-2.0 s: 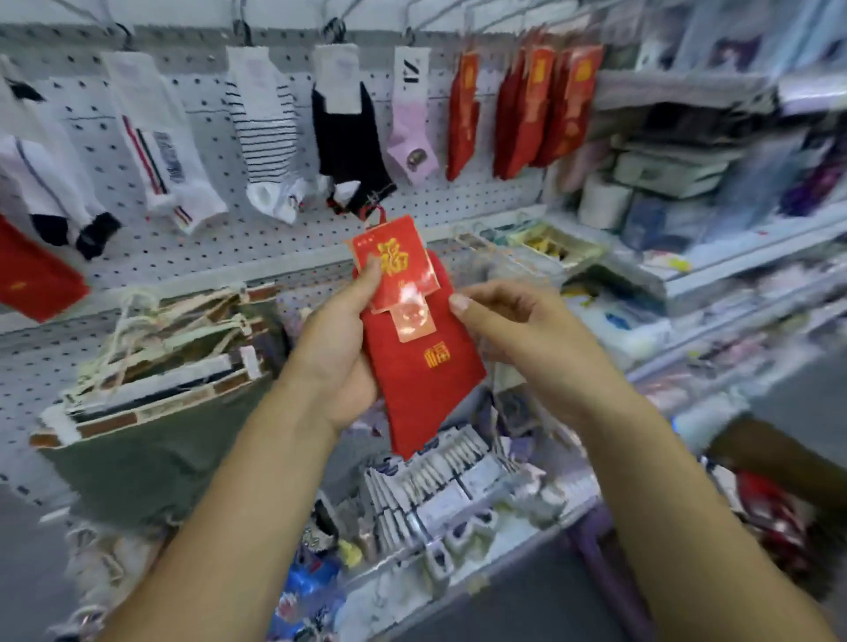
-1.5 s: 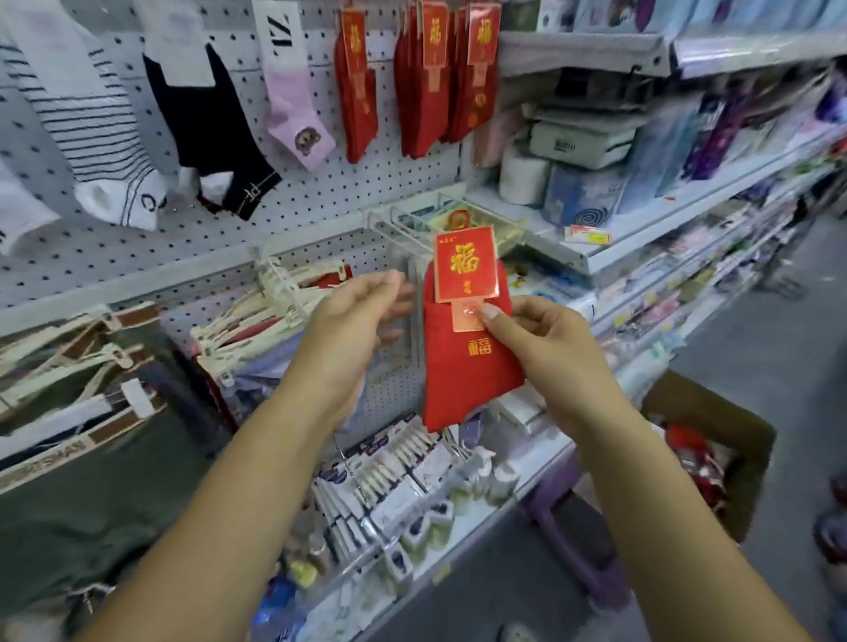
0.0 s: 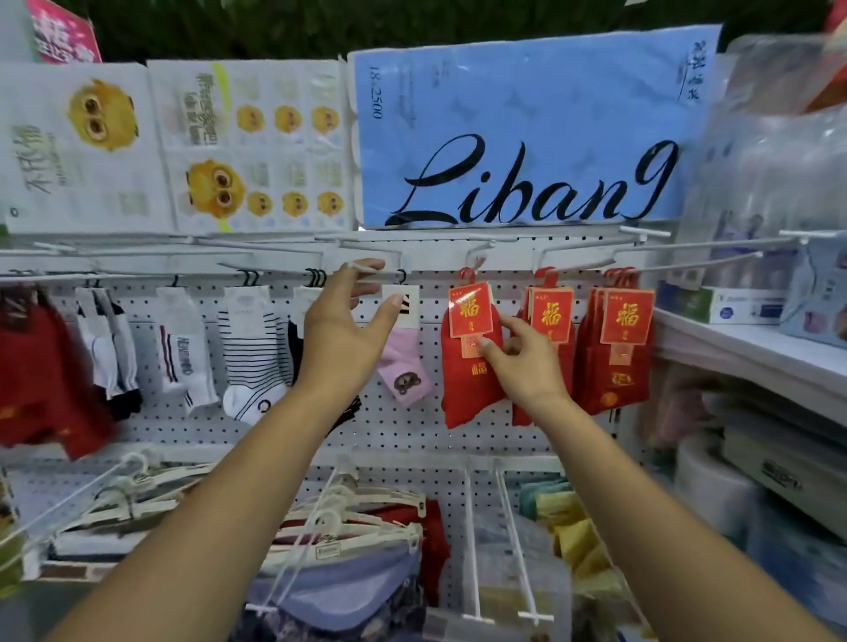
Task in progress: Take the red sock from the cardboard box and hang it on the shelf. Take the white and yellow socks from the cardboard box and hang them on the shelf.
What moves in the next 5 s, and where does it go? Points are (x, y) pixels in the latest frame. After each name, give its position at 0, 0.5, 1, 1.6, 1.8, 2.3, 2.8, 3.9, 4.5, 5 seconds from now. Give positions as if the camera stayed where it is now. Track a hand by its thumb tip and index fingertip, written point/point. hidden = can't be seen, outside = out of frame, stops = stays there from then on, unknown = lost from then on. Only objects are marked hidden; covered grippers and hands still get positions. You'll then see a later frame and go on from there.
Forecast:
left hand: (397, 298)/(387, 269) (394, 338)/(376, 297) (536, 597)/(545, 559) outside outside outside outside outside outside outside
right hand: (480, 334)/(488, 313) (479, 374)/(500, 347) outside/(654, 638) unknown

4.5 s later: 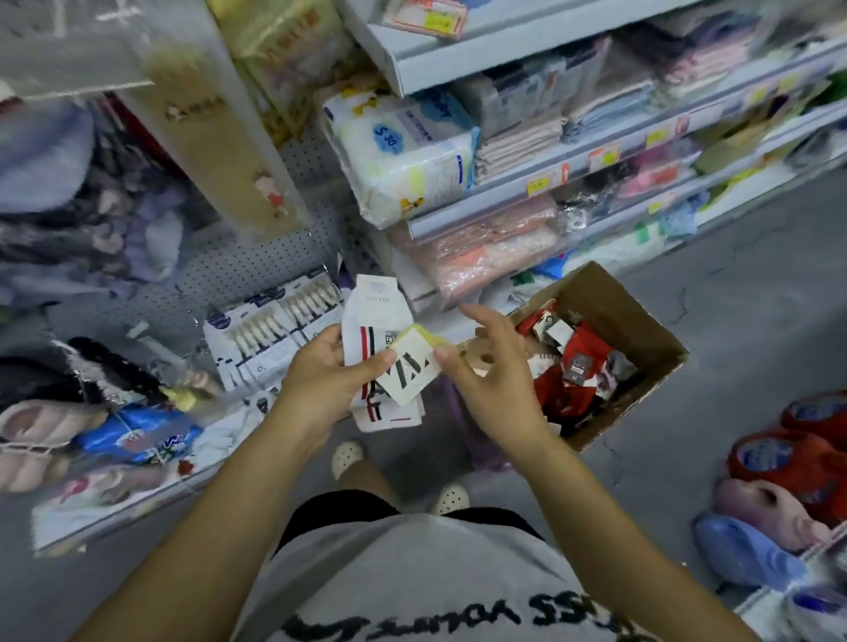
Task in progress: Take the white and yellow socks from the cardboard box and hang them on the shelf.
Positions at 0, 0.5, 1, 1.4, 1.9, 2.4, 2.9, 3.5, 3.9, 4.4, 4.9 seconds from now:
white sock with red and navy stripes: (377, 347) (168, 378) outside outside outside outside outside outside outside outside outside
yellow bear sock: (410, 364) (260, 365) outside outside outside outside outside stops
left hand: (394, 357)/(380, 332) (111, 368)/(135, 350) outside outside outside outside outside outside unknown
right hand: (438, 348)/(459, 311) (225, 365)/(258, 367) outside outside outside outside outside outside unknown

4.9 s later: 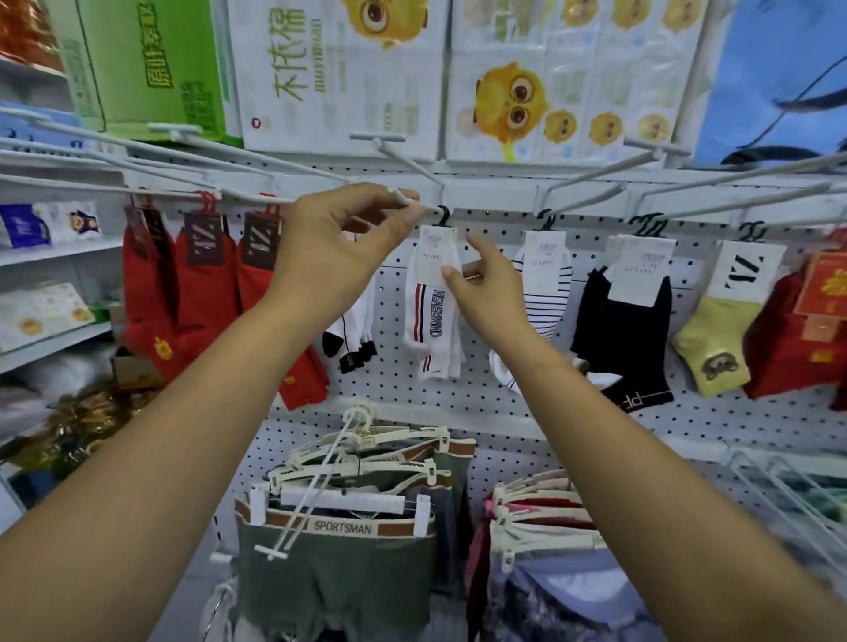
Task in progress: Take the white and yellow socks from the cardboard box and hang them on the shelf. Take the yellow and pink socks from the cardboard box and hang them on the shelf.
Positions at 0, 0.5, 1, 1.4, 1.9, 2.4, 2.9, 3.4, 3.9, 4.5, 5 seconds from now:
white sock with red and navy stripes: (434, 302) (434, 321) (434, 321) hidden hidden hidden hidden hidden hidden hidden hidden
left hand: (412, 211)/(414, 203) (416, 390)/(418, 368) outside unknown
right hand: (446, 265)/(468, 233) (494, 399)/(507, 369) outside unknown

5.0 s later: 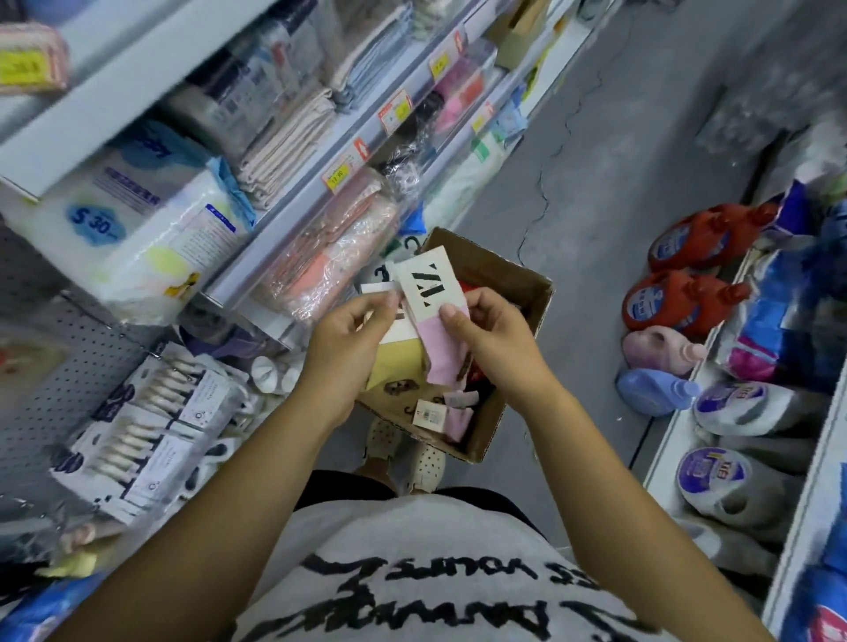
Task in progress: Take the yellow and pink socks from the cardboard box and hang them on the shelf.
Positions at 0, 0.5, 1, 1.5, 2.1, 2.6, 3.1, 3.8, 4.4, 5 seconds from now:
yellow bear sock: (393, 347) (343, 382) (370, 381) (385, 361) (373, 382) (354, 377) (325, 361) outside hidden hidden
pink bear sock: (435, 315) (415, 327) (427, 344) (452, 348) (435, 358) (445, 373) (439, 358) outside hidden hidden
left hand: (398, 292)/(404, 293) (342, 353)/(319, 319) (372, 350)/(377, 333) (394, 336)/(397, 324) (385, 355)/(398, 340) (358, 348)/(360, 336) (313, 337)/(314, 320) outside unknown
right hand: (447, 307)/(448, 314) (426, 308)/(410, 314) (430, 326)/(422, 330) (456, 323)/(451, 322) (434, 338)/(428, 340) (452, 353)/(450, 359) (446, 332)/(440, 333) outside unknown

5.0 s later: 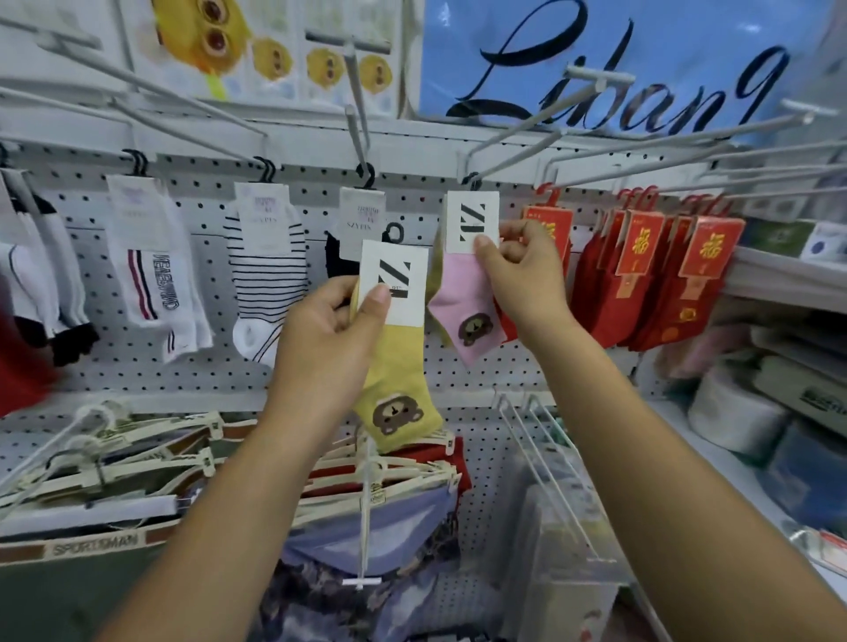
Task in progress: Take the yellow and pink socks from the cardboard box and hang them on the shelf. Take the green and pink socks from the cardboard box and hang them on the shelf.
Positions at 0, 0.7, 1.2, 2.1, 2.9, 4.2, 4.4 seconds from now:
yellow bear sock: (394, 347) (434, 336) (472, 277) (460, 283) stops
pink bear sock: (467, 278) (468, 251) (468, 251) hidden hidden hidden hidden
left hand: (382, 288)/(394, 283) (427, 261)/(443, 261) (394, 194)/(376, 147) (479, 317)/(474, 282) outside outside outside
right hand: (481, 237)/(494, 233) (476, 255)/(479, 232) (495, 203)/(489, 181) (579, 307)/(579, 278) outside outside outside

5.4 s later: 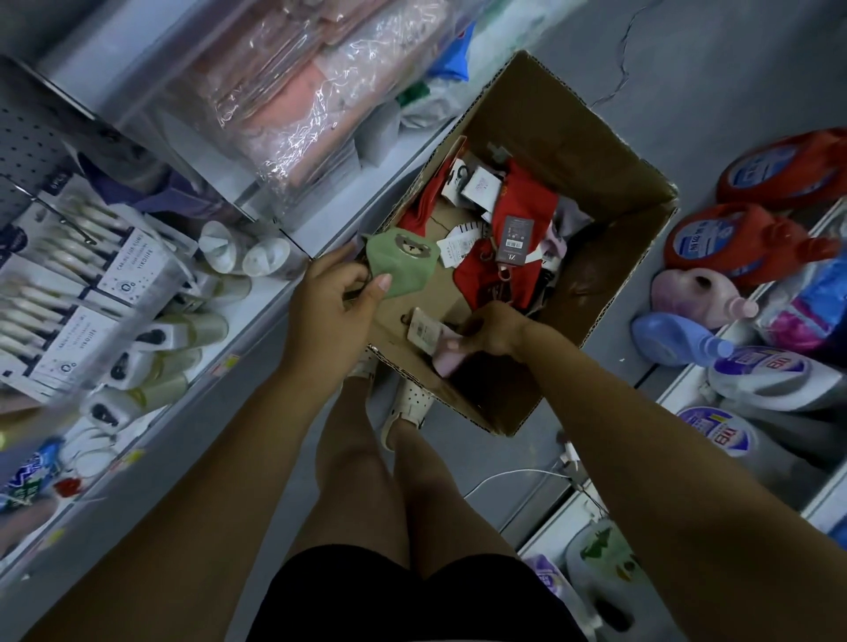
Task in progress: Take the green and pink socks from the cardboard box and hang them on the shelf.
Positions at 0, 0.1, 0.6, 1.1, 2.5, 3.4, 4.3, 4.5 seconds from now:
green bear sock: (400, 261) (395, 265) (393, 314) (355, 481) hidden hidden hidden hidden
pink bear sock: (439, 343) (445, 328) (548, 328) (489, 499) hidden hidden hidden hidden
left hand: (380, 278)/(377, 293) (376, 278)/(374, 294) (352, 264)/(389, 285) (473, 576)/(396, 399) unknown
right hand: (450, 346)/(462, 341) (454, 335)/(462, 337) (594, 378)/(555, 344) (637, 601)/(558, 466) unknown

